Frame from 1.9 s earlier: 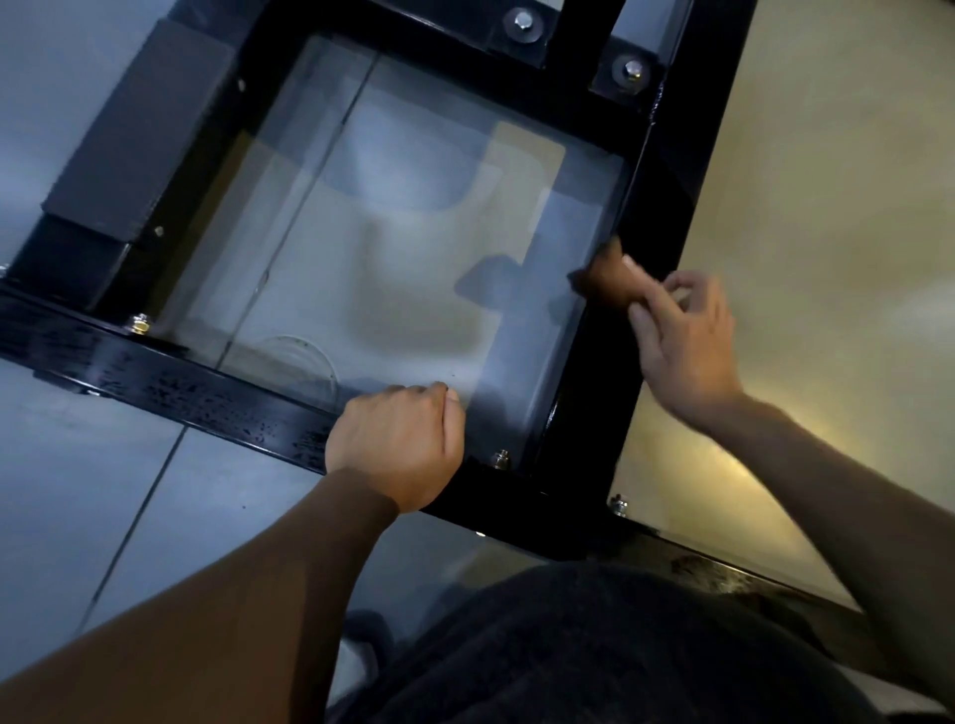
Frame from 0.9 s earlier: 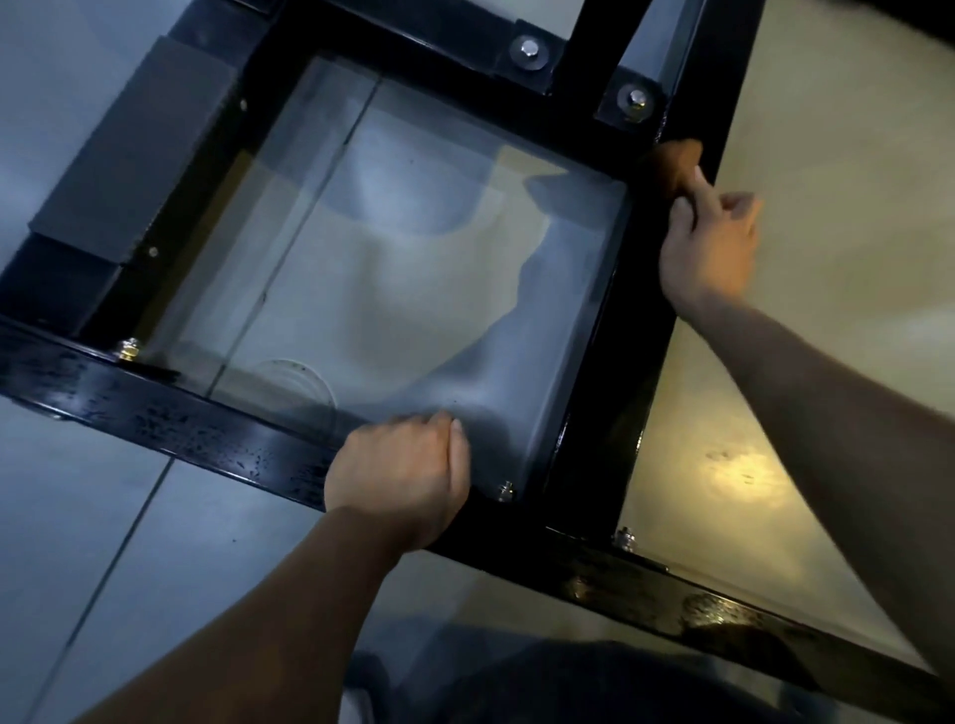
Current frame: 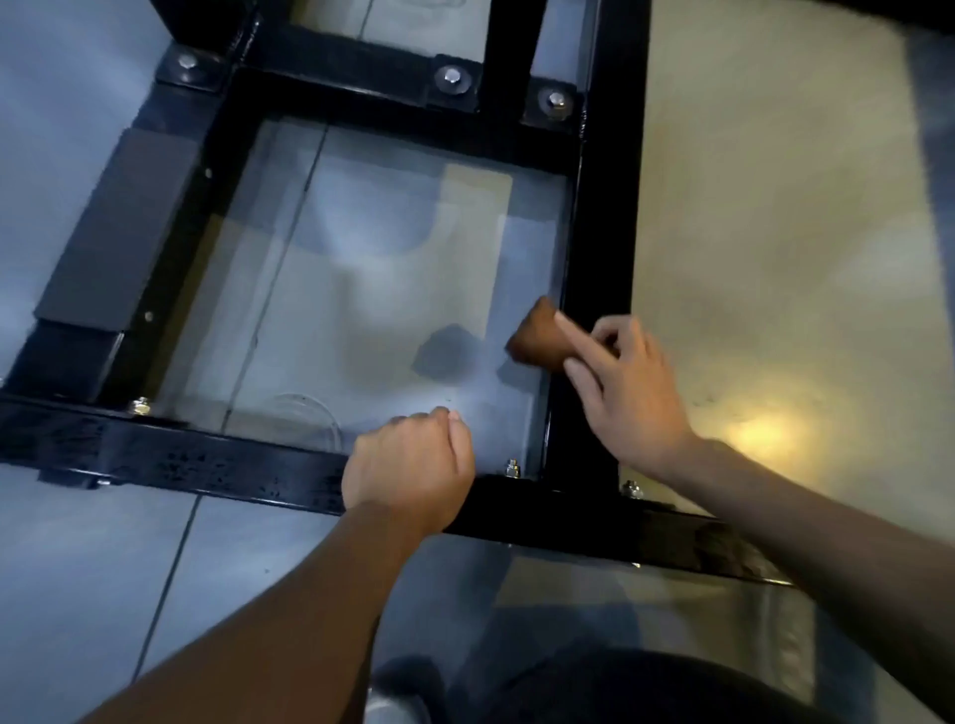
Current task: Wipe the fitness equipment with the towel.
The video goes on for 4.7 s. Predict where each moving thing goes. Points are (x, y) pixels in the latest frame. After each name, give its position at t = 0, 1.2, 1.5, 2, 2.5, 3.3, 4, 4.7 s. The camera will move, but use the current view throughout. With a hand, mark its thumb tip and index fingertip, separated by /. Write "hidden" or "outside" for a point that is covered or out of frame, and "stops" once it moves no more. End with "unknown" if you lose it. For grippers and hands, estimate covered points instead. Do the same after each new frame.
brown towel: (546, 339) outside outside outside outside outside (580, 368) (598, 156)
left hand: (450, 412)/(443, 444) outside outside outside outside outside (441, 418)/(429, 449) (442, 420)/(426, 444)
right hand: (574, 363)/(566, 318) outside outside outside outside outside (575, 402)/(573, 332) (595, 180)/(610, 142)

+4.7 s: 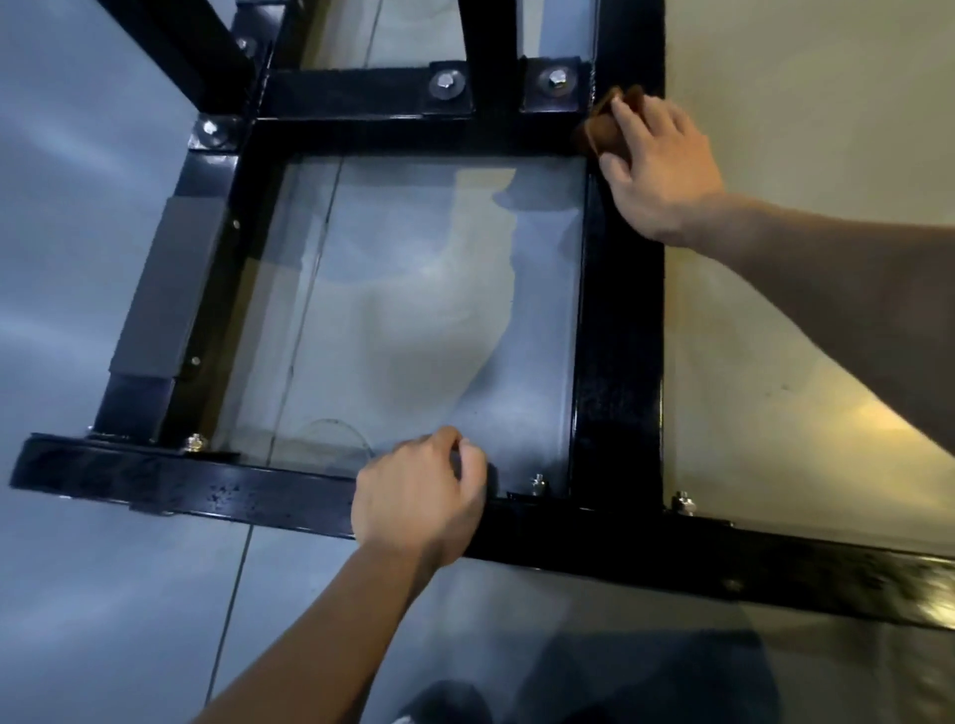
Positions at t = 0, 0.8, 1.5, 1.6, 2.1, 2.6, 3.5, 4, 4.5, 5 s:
brown towel: (609, 128) (586, 242) (895, 429) outside (649, 505) outside (285, 493) (22, 469) (338, 476) outside
left hand: (460, 438)/(447, 463) (459, 440)/(449, 468) (457, 444)/(447, 481) (458, 444)/(448, 486) (449, 438)/(438, 483) (448, 438)/(437, 485) (190, 444)/(147, 433) (51, 711)/(95, 665) (139, 574)/(151, 577) outside
right hand: (606, 156)/(623, 109) (602, 270)/(598, 214) (919, 476)/(954, 402) outside (653, 548)/(676, 479) outside (315, 537)/(291, 466) (72, 498)/(16, 444) (362, 503)/(338, 445) unknown

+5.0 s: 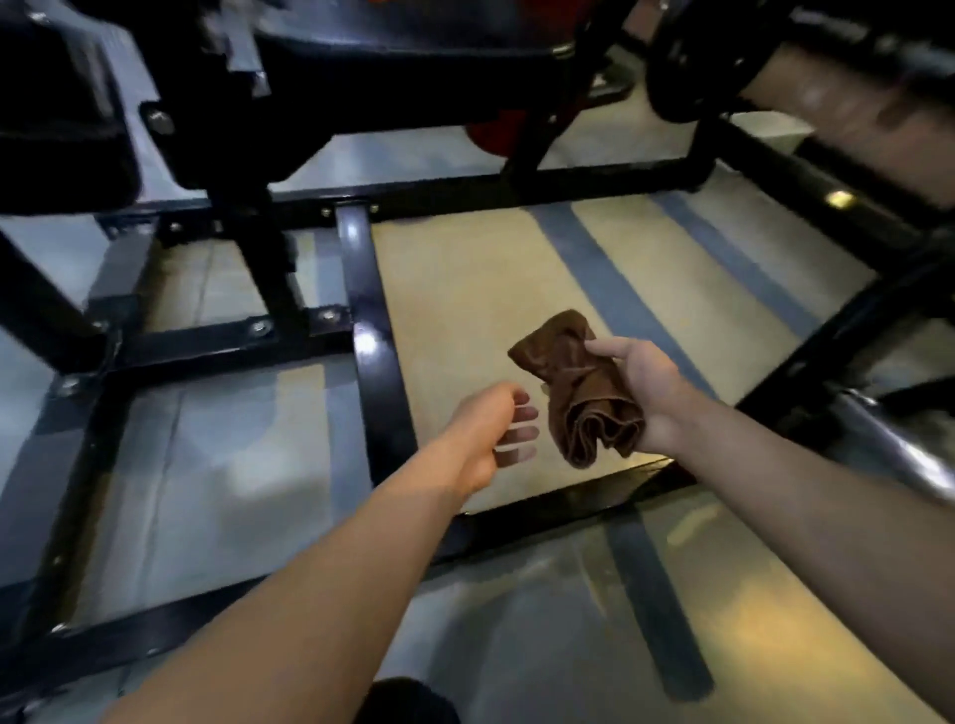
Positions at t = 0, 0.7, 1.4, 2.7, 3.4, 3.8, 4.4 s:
brown towel: (582, 391) (777, 284) (625, 209) hidden hidden hidden hidden
left hand: (518, 393)/(533, 403) (741, 239)/(741, 241) (595, 160)/(590, 165) unknown
right hand: (589, 349)/(559, 370) (789, 253)/(760, 255) (640, 164)/(641, 154) unknown

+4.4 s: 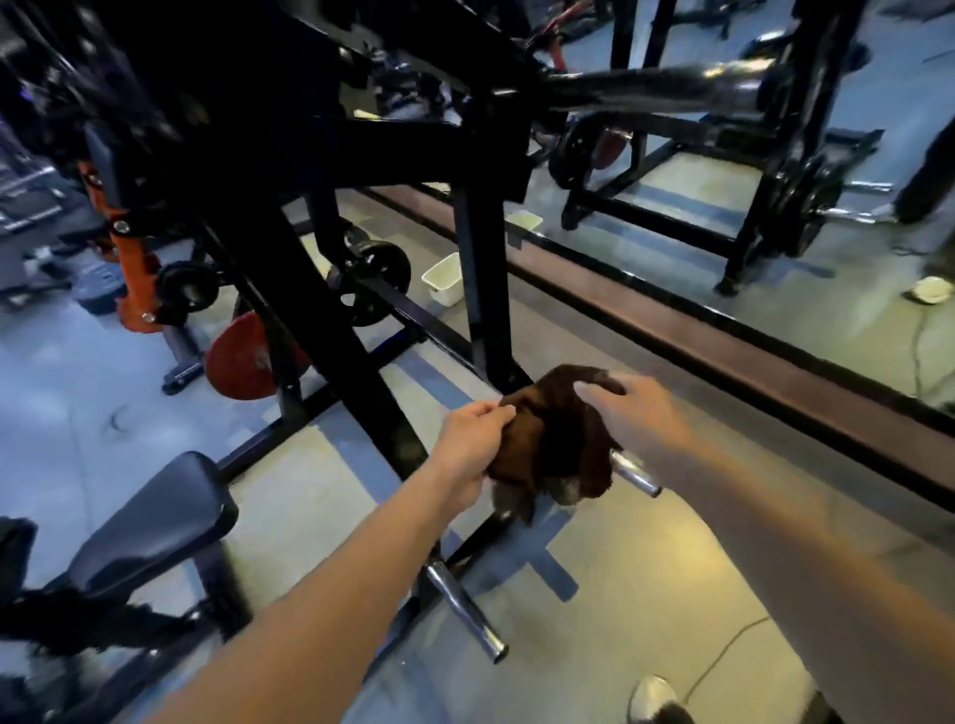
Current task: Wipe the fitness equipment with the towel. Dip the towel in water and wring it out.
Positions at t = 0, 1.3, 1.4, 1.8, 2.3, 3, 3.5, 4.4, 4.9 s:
brown towel: (552, 436) (672, 240) (686, 232) (722, 198) (666, 190) (586, 154) (542, 149) (465, 167) (450, 205)
left hand: (509, 411)/(519, 417) (649, 251)/(646, 251) (660, 238)/(660, 238) (701, 202)/(698, 203) (644, 194)/(646, 189) (573, 158)/(568, 161) (526, 145)/(523, 153) (455, 176)/(457, 174) (442, 213)/(442, 214)
right hand: (576, 384)/(578, 408) (679, 212)/(671, 212) (690, 205)/(684, 203) (736, 179)/(733, 173) (675, 170)/(666, 171) (585, 136)/(581, 138) (536, 133)/(534, 132) (472, 162)/(468, 161) (459, 201)/(455, 201)

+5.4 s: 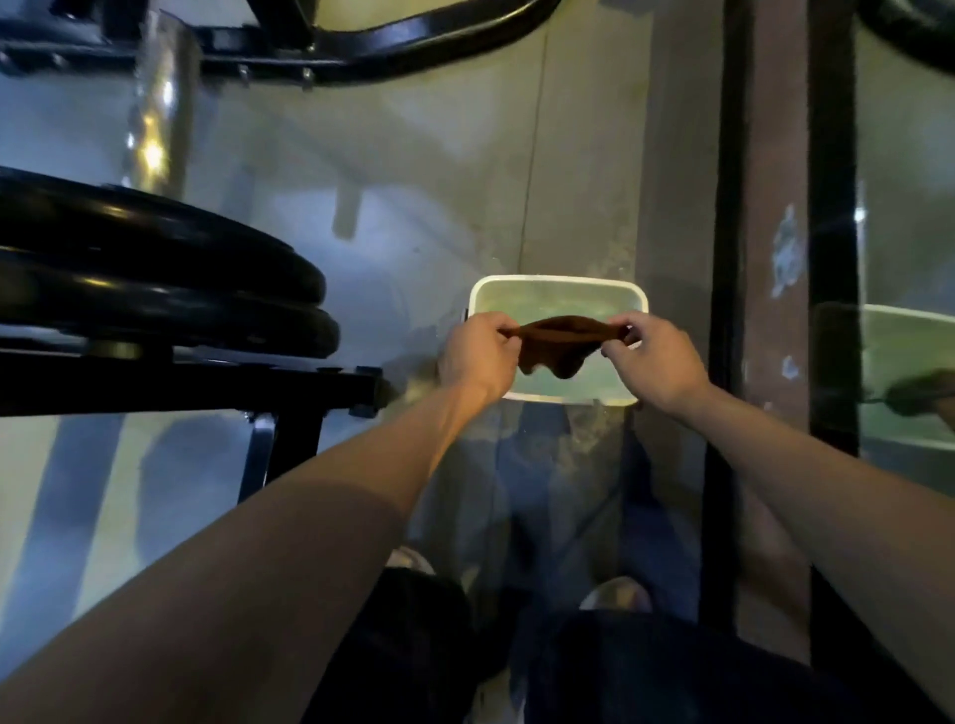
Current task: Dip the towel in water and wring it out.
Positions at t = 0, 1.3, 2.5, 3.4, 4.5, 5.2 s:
brown towel: (561, 340) (553, 328) (547, 344) (548, 342) (548, 319) (541, 317)
left hand: (515, 339)/(522, 338) (528, 322)/(524, 324) (511, 344)/(508, 346) (523, 327)/(512, 325) (524, 304)/(529, 316) (530, 292)/(542, 299)
right hand: (606, 340)/(598, 330) (582, 313)/(580, 303) (583, 335)/(579, 339) (597, 290)/(592, 302) (591, 283)/(595, 302) (548, 357)/(559, 289)

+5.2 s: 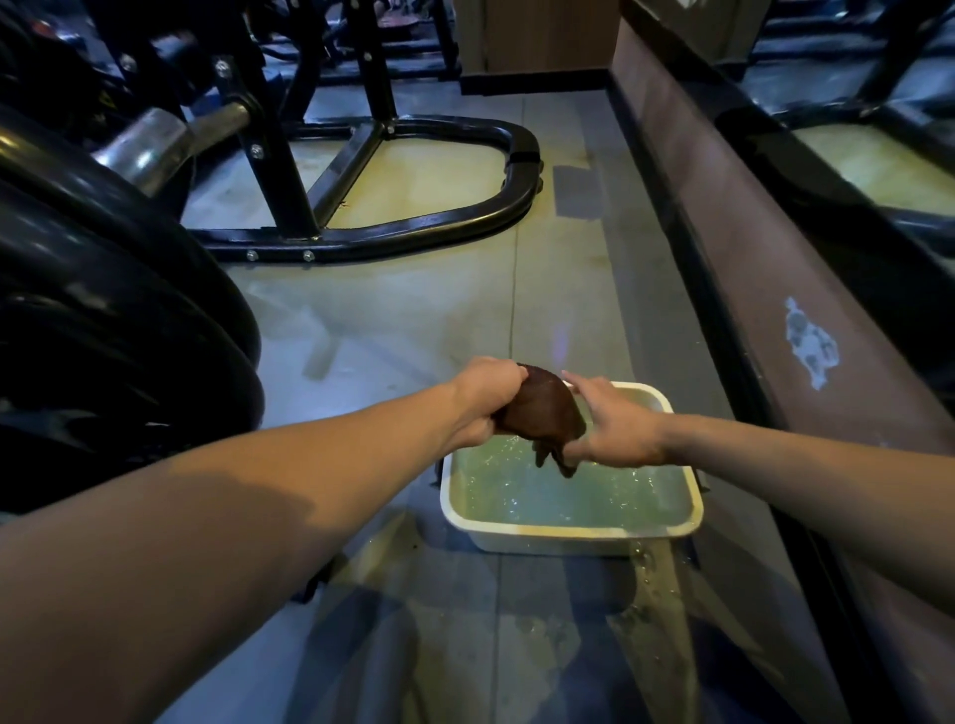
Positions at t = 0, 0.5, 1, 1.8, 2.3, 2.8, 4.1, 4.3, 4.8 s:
brown towel: (540, 412) (554, 406) (555, 434) (572, 493) (567, 470) (559, 443) (574, 435) (582, 443) (573, 411)
left hand: (523, 378)/(539, 383) (543, 464)/(542, 376) (538, 448)/(526, 442) (533, 512)/(537, 497) (543, 500)/(549, 462) (526, 454)/(535, 447) (553, 447)/(557, 420) (561, 447)/(574, 413) (602, 397)/(599, 420)
right hand: (556, 465)/(558, 385) (560, 438)/(554, 387) (562, 451)/(583, 453) (594, 507)/(586, 486) (590, 490)/(568, 468) (570, 460)/(573, 435) (577, 469)/(596, 468) (570, 476)/(578, 468) (575, 414)/(568, 385)

